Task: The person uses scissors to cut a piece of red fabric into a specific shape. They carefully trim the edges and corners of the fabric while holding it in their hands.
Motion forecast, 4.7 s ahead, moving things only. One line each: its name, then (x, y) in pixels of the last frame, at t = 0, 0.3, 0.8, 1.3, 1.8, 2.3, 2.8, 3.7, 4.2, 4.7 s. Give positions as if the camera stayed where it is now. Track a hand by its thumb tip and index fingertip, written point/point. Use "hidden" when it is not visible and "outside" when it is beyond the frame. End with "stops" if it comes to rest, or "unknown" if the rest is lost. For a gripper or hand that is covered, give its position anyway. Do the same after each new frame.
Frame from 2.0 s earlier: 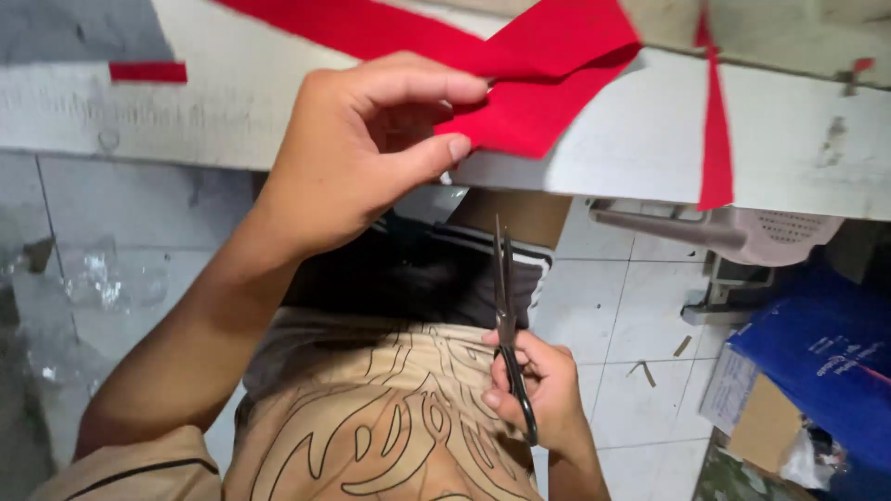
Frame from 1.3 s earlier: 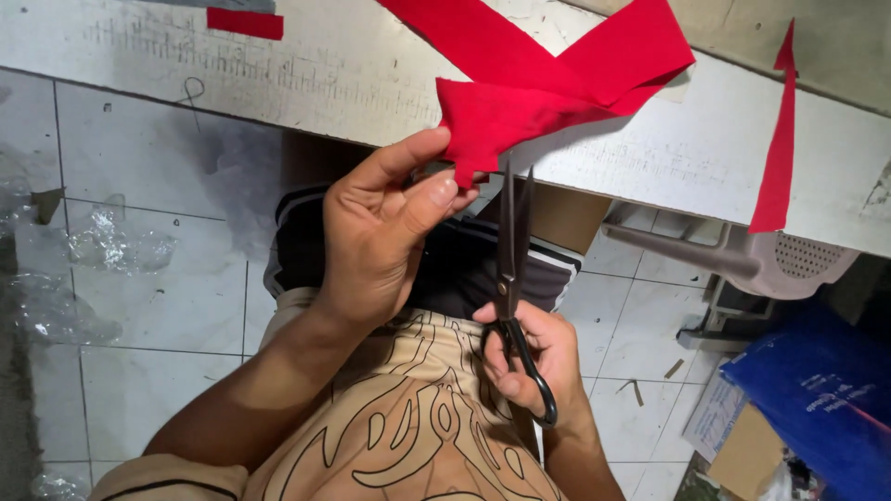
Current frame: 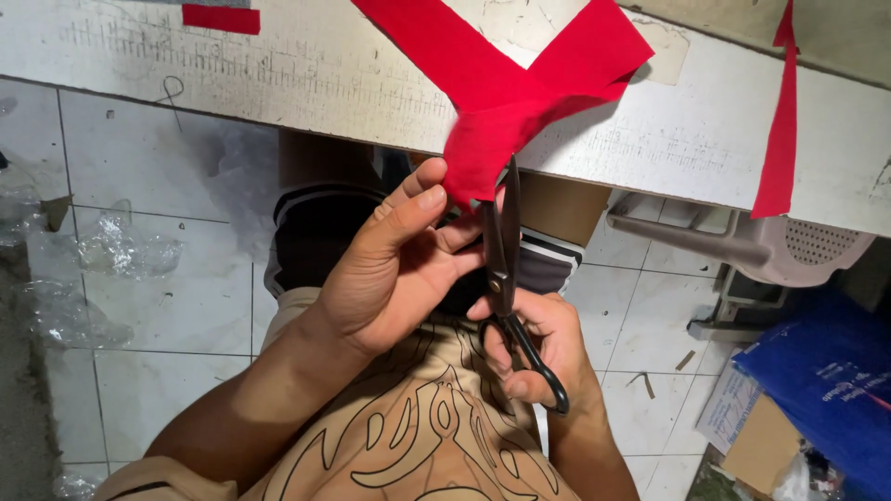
black-handled scissors: (500, 285) (498, 263) (490, 251) (488, 248) (492, 248) (505, 220) (686, 205) (588, 268) (569, 250) (551, 272)
long wide red fabric strip: (522, 90) (528, 93) (530, 96) (536, 93) (533, 91) (522, 95) (516, 113) (411, 32) (496, 51) (405, 23)
small red fabric piece with tab: hidden hidden hidden hidden hidden (475, 178) (453, 90) (621, 116) (561, 134) (549, 151)
left hand: (441, 200)/(439, 171) (450, 208)/(449, 178) (460, 208)/(434, 172) (468, 208)/(433, 177) (462, 207)/(430, 173) (464, 219)/(445, 180) (468, 142)/(471, 132) (601, 131)/(650, 84) (508, 44)/outside (548, 199)/(548, 194)
right hand: (509, 385)/(475, 315) (492, 359)/(472, 290) (468, 344)/(467, 281) (455, 333)/(461, 284) (453, 311)/(464, 294) (468, 292)/(478, 264) (640, 265)/(631, 227) (572, 349)/(557, 299) (546, 322)/(542, 293) (522, 336)/(529, 302)

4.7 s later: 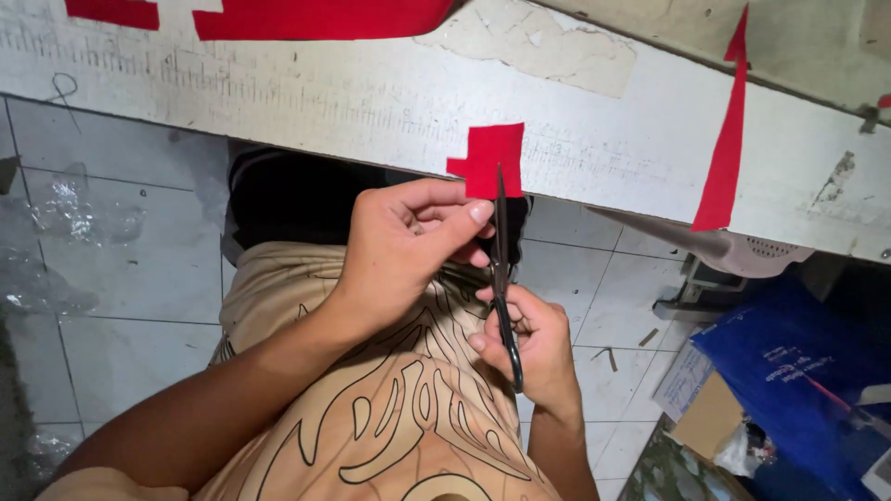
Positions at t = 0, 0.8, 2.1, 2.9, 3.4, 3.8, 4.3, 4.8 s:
black-handled scissors: (500, 271) (486, 273) (477, 272) stops
small red fabric piece with tab: (491, 160) (485, 174) (471, 179) stops
left hand: (487, 210)/(490, 203) (464, 210)/(470, 210) (441, 207)/(450, 208) (454, 216)/(447, 225) (454, 215)/(454, 222) (455, 214)/(450, 222) (456, 214)/(455, 220) (456, 213)/(458, 219)
right hand: (467, 334)/(477, 299) (451, 345)/(463, 300) (443, 341)/(454, 305) (437, 346)/(449, 306) (437, 340)/(449, 312) (439, 342)/(451, 315) (442, 337)/(454, 318) (446, 337)/(456, 320)

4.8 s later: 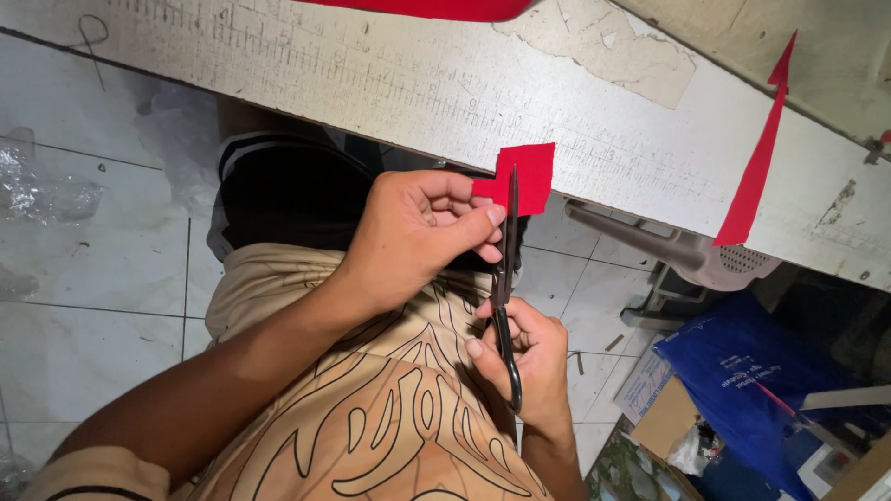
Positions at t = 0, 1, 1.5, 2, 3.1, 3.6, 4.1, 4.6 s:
right hand: (469, 339)/(478, 322) (466, 338)/(477, 311) stops

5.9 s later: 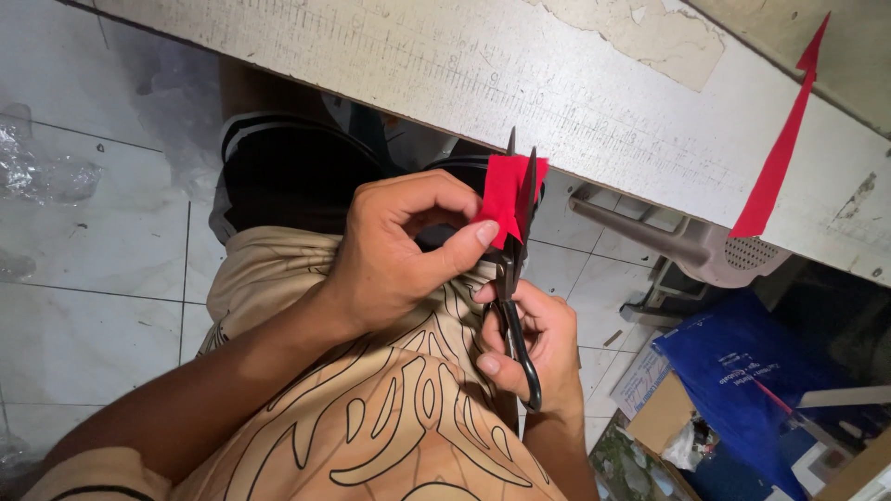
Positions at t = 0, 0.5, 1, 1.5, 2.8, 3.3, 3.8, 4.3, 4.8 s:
small red fabric piece with tab: (510, 192) (494, 190) (496, 191) (498, 189) (512, 181) (507, 177) (504, 175) (503, 174) (498, 190)
left hand: (488, 222)/(472, 231) (484, 210)/(480, 224) (485, 210)/(482, 220) (487, 223)/(475, 229) (501, 208)/(490, 224) (501, 207)/(492, 217) (497, 206)/(491, 214) (489, 189)/(489, 208) (474, 182)/(482, 220)
right hand: (476, 354)/(478, 303) (473, 357)/(474, 304) (473, 350)/(475, 300) (474, 346)/(477, 300) (462, 336)/(469, 299) (460, 330)/(469, 299) (460, 327)/(471, 301) (465, 336)/(469, 309) (465, 346)/(466, 312)

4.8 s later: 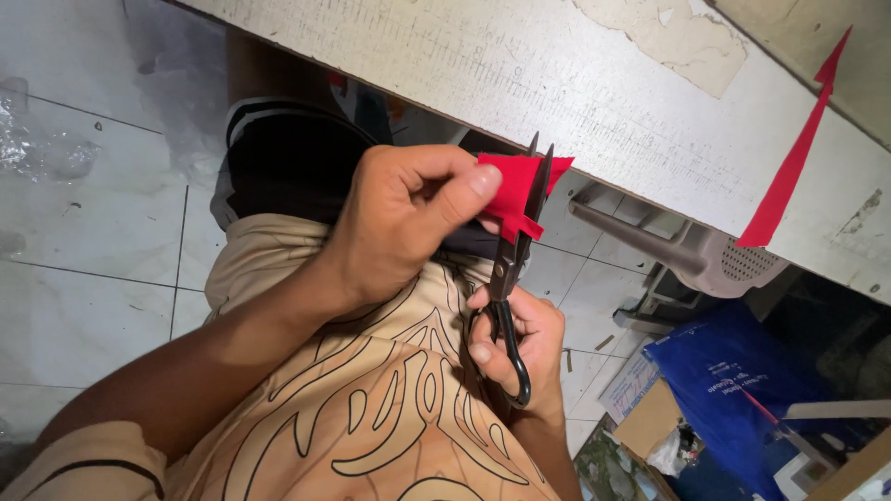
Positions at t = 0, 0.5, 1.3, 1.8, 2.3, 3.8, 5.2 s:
black-handled scissors: (503, 270) (510, 282) (497, 288) (508, 286) (508, 279) (511, 273) (503, 272)
small red fabric piece with tab: (518, 185) (511, 186) (494, 213) (539, 188) (554, 194) (555, 192) (542, 191)
left hand: (494, 176)/(499, 216) (499, 201)/(508, 148) (473, 234)/(523, 116) (500, 247)/(497, 200) (542, 231)/(483, 87) (532, 218)/(474, 60) (521, 215)/(454, 64)
right hand: (471, 342)/(471, 308) (485, 365)/(482, 308) (483, 370)/(480, 326) (495, 374)/(472, 319) (477, 364)/(469, 316) (478, 355)/(474, 303) (466, 349)/(469, 301)

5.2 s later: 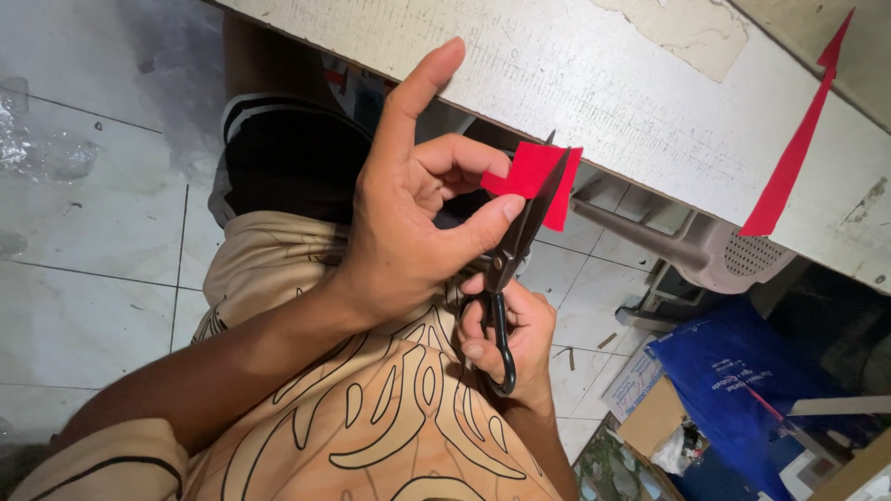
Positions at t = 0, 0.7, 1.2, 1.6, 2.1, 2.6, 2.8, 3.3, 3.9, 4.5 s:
small red fabric piece with tab: (539, 178) (534, 180) (533, 178) (532, 177) (536, 182) (533, 190) (532, 191) (534, 187) (532, 187) (517, 180)
left hand: (518, 204)/(448, 50) (522, 206)/(463, 56) (522, 205)/(464, 55) (492, 186)/(466, 67) (527, 209)/(480, 67) (526, 215)/(480, 66) (520, 212)/(478, 65) (521, 210)/(479, 64) (523, 212)/(477, 66) (493, 186)/(438, 48)

